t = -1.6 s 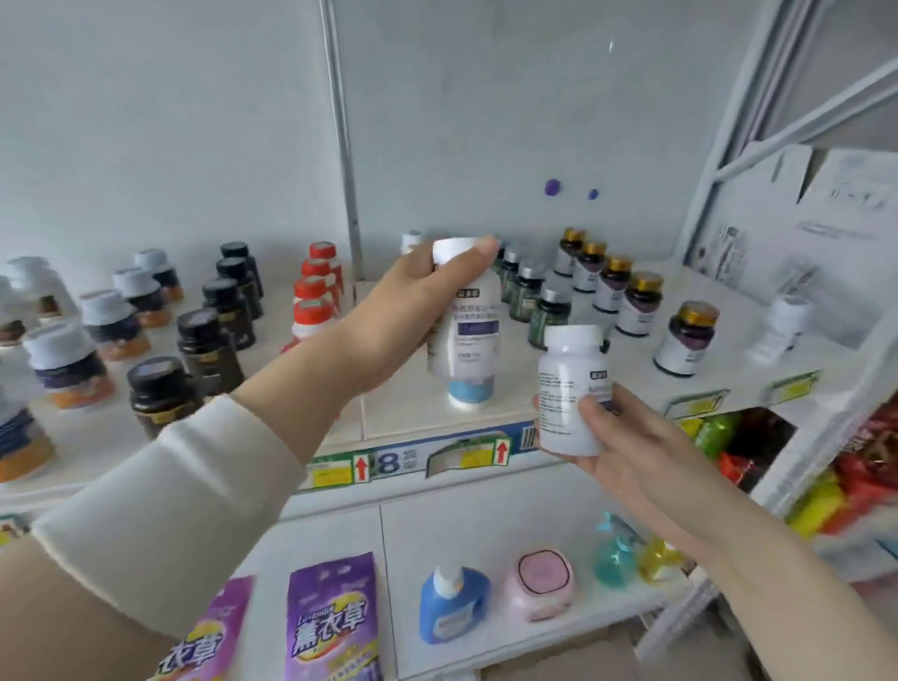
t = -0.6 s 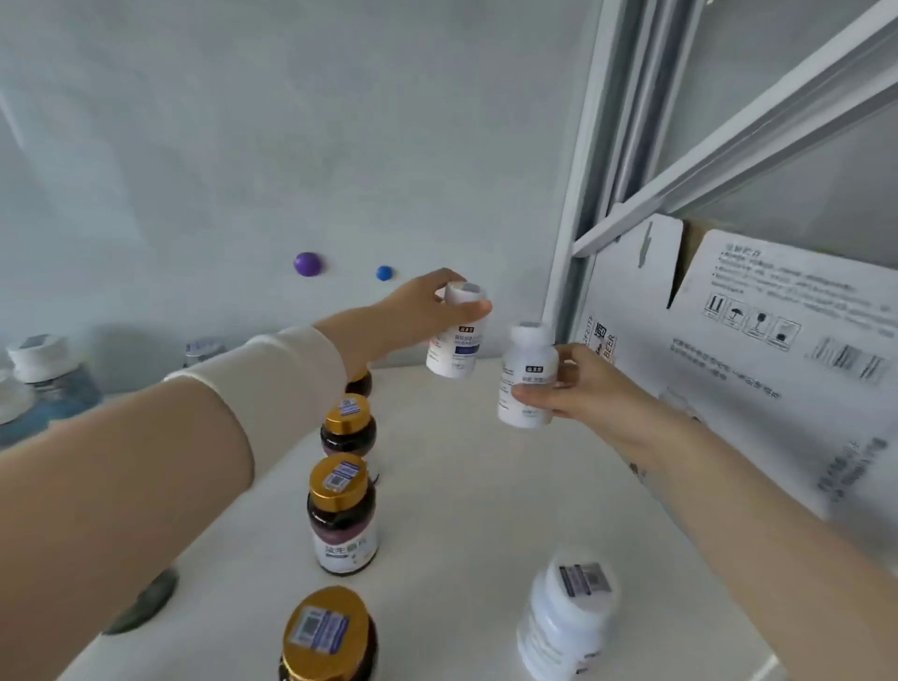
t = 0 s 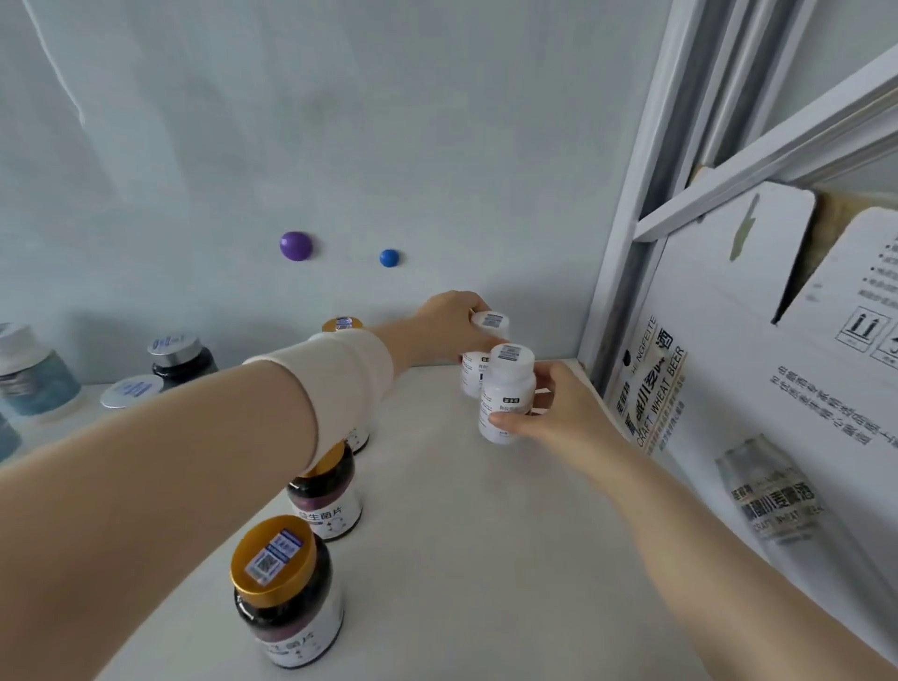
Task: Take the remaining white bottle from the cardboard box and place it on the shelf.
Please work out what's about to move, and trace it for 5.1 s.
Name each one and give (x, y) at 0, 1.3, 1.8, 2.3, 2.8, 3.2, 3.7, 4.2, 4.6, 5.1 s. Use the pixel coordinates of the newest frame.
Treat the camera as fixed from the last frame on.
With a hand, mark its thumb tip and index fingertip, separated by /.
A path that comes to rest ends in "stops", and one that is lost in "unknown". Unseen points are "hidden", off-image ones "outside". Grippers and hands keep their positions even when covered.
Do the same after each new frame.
left hand: (502, 342)/(493, 325) outside unknown
right hand: (484, 418)/(508, 376) outside unknown

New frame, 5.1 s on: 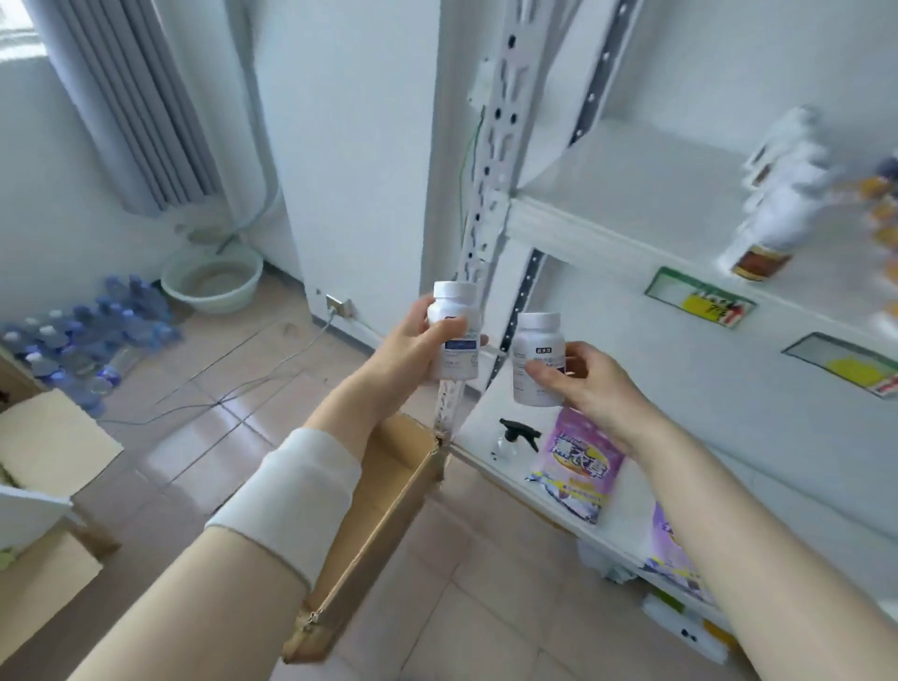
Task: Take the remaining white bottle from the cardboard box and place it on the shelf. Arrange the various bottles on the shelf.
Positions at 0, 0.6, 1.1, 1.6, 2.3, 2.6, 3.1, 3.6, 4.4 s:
white supplement bottle: (453, 330) outside hidden outside outside outside outside outside outside
white supplement bottle: (539, 359) hidden hidden hidden outside outside outside outside outside
right hand: (521, 364)/(535, 357) outside unknown

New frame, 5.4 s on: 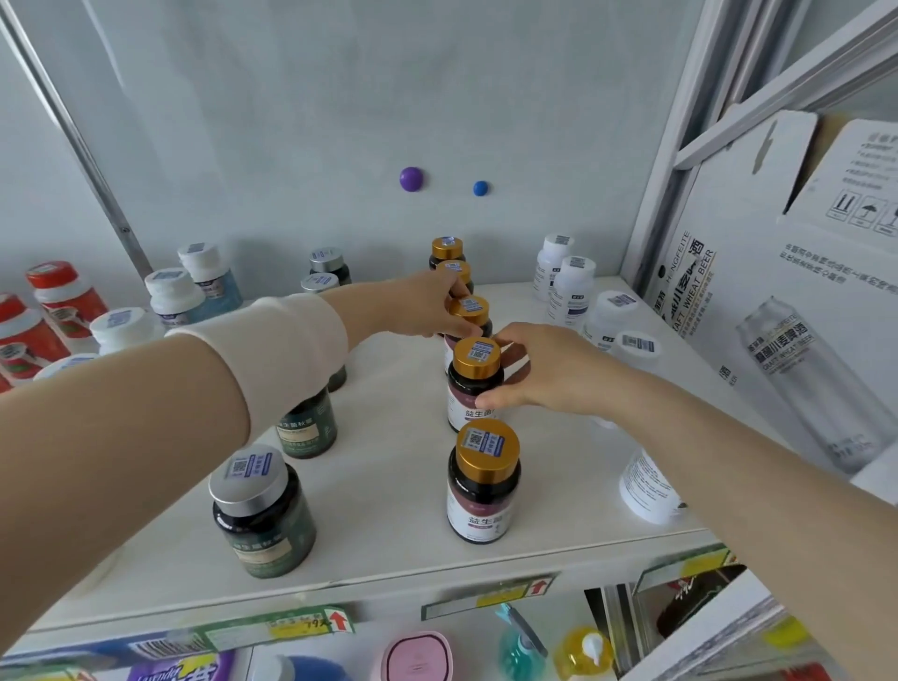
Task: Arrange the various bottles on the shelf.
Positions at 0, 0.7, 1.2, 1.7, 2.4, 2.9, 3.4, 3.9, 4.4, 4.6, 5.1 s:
white supplement bottle: (633, 354) (633, 354) (644, 375) (639, 374) (629, 371) (629, 371) (629, 371) (629, 371) (629, 371) (629, 371) hidden
brown bottle with gold cap: (469, 320) hidden hidden (469, 339) stops
green bottle with silver cap: (305, 423) (305, 423) (305, 423) (305, 423) (305, 423) (305, 423) (305, 423) (304, 400) (302, 400) (296, 412) (296, 412)
green bottle with silver cap: (311, 361) (311, 361) (311, 361) (311, 361) (311, 361) (311, 361) (294, 339) (304, 340) (309, 345) (307, 357) (307, 357)
left hand: (481, 328)/(470, 297) (603, 320)/(609, 282) (622, 327)/(612, 295) (611, 327)/(615, 300) (543, 290)/(547, 255) (278, 333)/(298, 290) (304, 338)/(306, 292) (321, 341)/(310, 320) (311, 342)/(307, 296) (221, 314)/(239, 276) (91, 324)/(109, 278)
right hand: (467, 397)/(472, 341) (682, 384)/(661, 321) (622, 405)/(635, 369) (627, 405)/(636, 366) (674, 332)/(659, 271) (409, 346)/(393, 283) (267, 428)/(316, 349) (276, 425)/(319, 370) (288, 424)/(329, 347) (272, 370)/(302, 285) (84, 409)/(134, 327)

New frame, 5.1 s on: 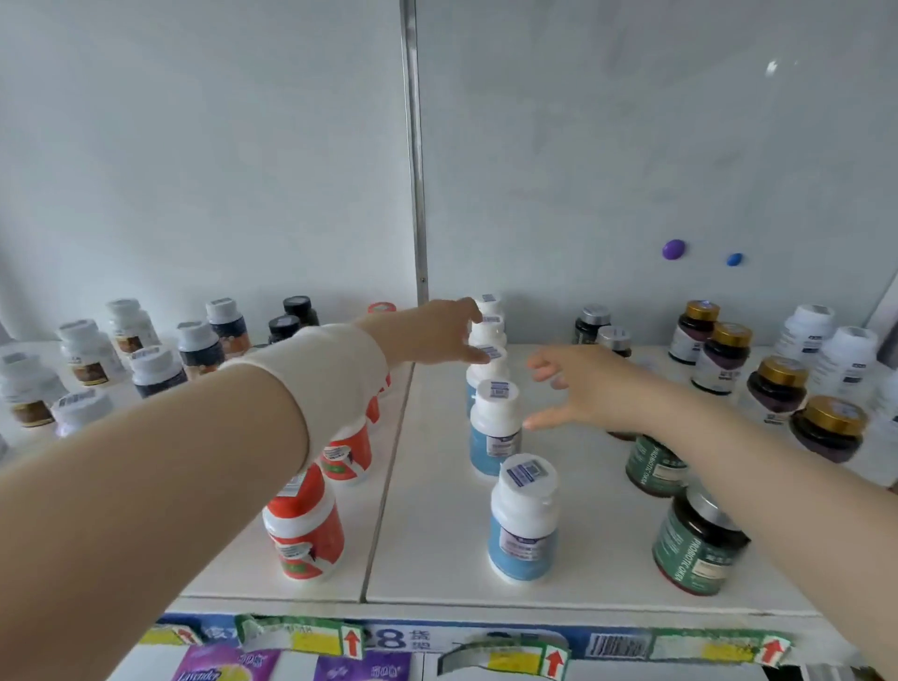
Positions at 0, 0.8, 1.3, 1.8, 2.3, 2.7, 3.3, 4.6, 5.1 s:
red and white bottle: (345, 448) (345, 448) (345, 448) (345, 448) (334, 429) (340, 432) (328, 438) stops
black bottle with gold label: hidden hidden hidden (255, 384) (255, 384) (255, 384) (255, 384) (244, 386) (236, 385)
left hand: (489, 355)/(478, 319) (505, 377)/(507, 348) (480, 373)/(475, 339) (305, 364)/(326, 331) (353, 375)/(363, 350) (359, 376)/(372, 349) (320, 342)/(338, 313) (259, 370)/(275, 345) (243, 368)/(262, 330)
right hand: (518, 424)/(520, 360) (489, 441)/(504, 401) (507, 395)/(528, 352) (371, 378)/(386, 326) (315, 433)/(353, 392) (324, 434)/(360, 396) (329, 379)/(365, 329) (209, 436)/(241, 396) (196, 416)/(250, 372)

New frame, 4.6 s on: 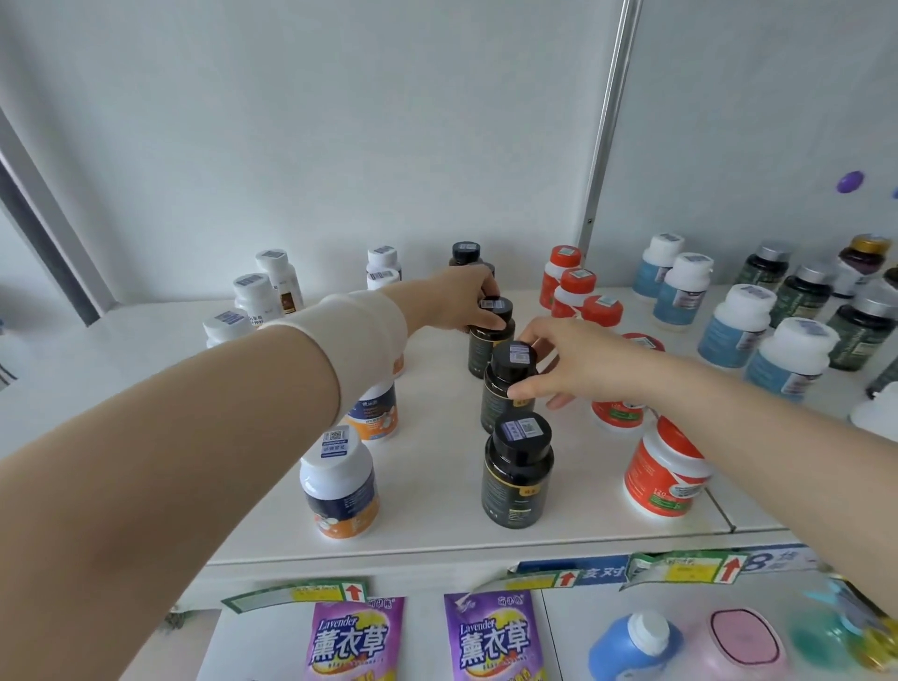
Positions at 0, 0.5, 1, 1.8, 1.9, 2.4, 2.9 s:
white bottle with navy-orange label: (372, 410) (372, 410) (372, 410) (365, 391) (366, 391) (355, 384) (355, 384)
left hand: (500, 320)/(494, 293) (497, 317)/(485, 278) (344, 309)/(358, 279) (386, 330)/(393, 303) (385, 329)/(392, 301) (266, 287)/(290, 265) (243, 330)/(254, 298)
right hand: (506, 388)/(503, 347) (506, 368)/(513, 321) (433, 337)/(433, 283) (351, 398)/(363, 363) (351, 397)/(365, 358) (315, 336)/(331, 284) (168, 407)/(225, 352)

